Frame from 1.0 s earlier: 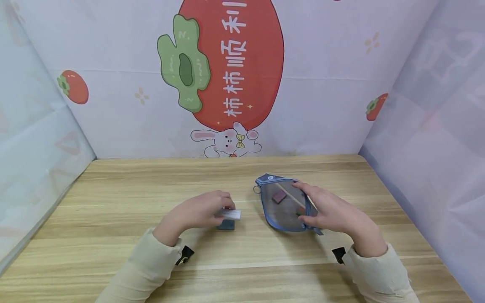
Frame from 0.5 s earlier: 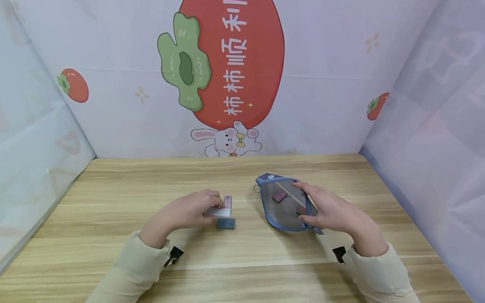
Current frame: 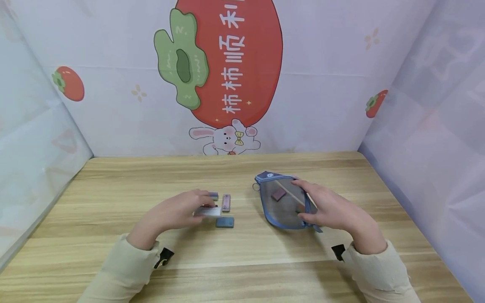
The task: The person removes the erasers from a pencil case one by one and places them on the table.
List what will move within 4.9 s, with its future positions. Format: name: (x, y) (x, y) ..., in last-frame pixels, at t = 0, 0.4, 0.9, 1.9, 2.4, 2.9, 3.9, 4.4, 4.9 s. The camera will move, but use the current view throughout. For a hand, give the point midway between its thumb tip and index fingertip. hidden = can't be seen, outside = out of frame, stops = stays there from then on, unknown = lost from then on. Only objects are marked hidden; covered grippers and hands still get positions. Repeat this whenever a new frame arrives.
white eraser: (208, 211) (208, 210) (203, 218) (200, 223) stops
left hand: (207, 215) (204, 217) (201, 221) (201, 226) (201, 226) (200, 225) (212, 215) (222, 210) (232, 207)

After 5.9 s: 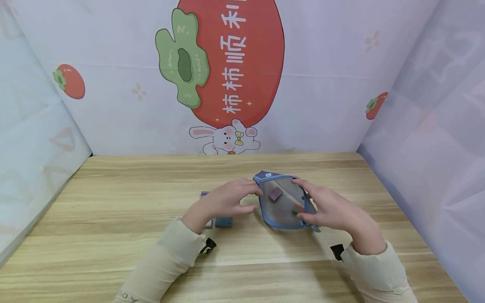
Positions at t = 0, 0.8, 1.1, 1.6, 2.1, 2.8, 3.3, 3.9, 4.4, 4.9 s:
orange and green eraser: (297, 210) (297, 210) (297, 210) (297, 210) (297, 210) (297, 210) (295, 212) (292, 216) stops
left hand: (260, 203) (276, 207) (283, 208) (291, 211) (296, 210) (298, 215) (297, 217) (293, 224) stops

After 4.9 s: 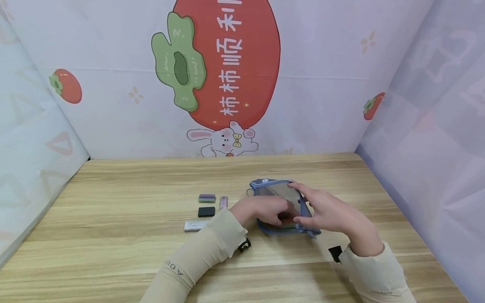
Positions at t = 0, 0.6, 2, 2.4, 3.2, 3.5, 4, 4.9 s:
orange and green eraser: (287, 220) (287, 219) (285, 218) (283, 218) (278, 217) (274, 216) (268, 216) (250, 224)
left hand: (289, 226) (291, 224) (287, 223) (286, 223) (280, 220) (276, 219) (270, 220) (251, 226)

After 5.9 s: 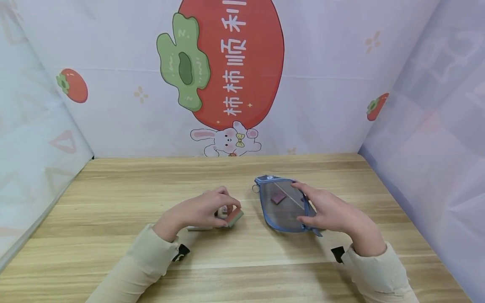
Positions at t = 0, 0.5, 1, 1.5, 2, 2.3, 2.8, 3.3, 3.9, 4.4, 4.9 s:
orange and green eraser: (234, 217) (228, 215) (220, 213) (210, 209) (204, 206) (201, 204) (195, 200) stops
left hand: (234, 219) (228, 218) (220, 215) (211, 211) (204, 209) (200, 207) (193, 202) stops

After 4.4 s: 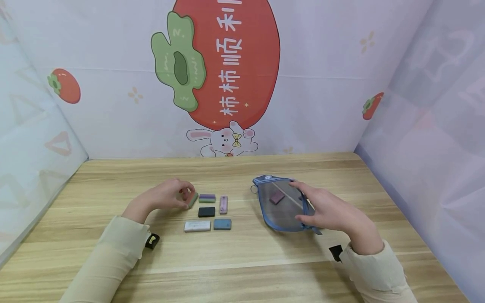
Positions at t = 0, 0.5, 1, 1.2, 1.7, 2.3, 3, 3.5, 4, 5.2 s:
left hand: (189, 202) (188, 201) (191, 193) (193, 192) (201, 193) (213, 199) (227, 199) (240, 200) (256, 201) (281, 209)

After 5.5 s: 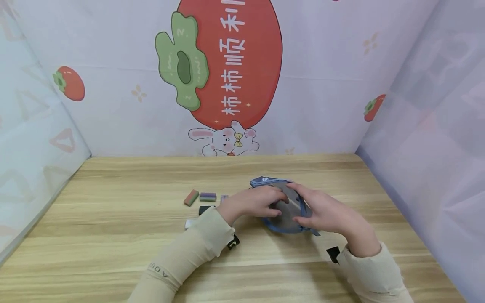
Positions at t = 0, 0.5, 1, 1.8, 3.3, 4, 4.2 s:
dark purple eraser: (277, 198) (277, 200) (276, 200) (277, 203) (275, 214) (273, 215) (271, 215)
left hand: (285, 209) (285, 206) (283, 206) (281, 208) (281, 217) stops

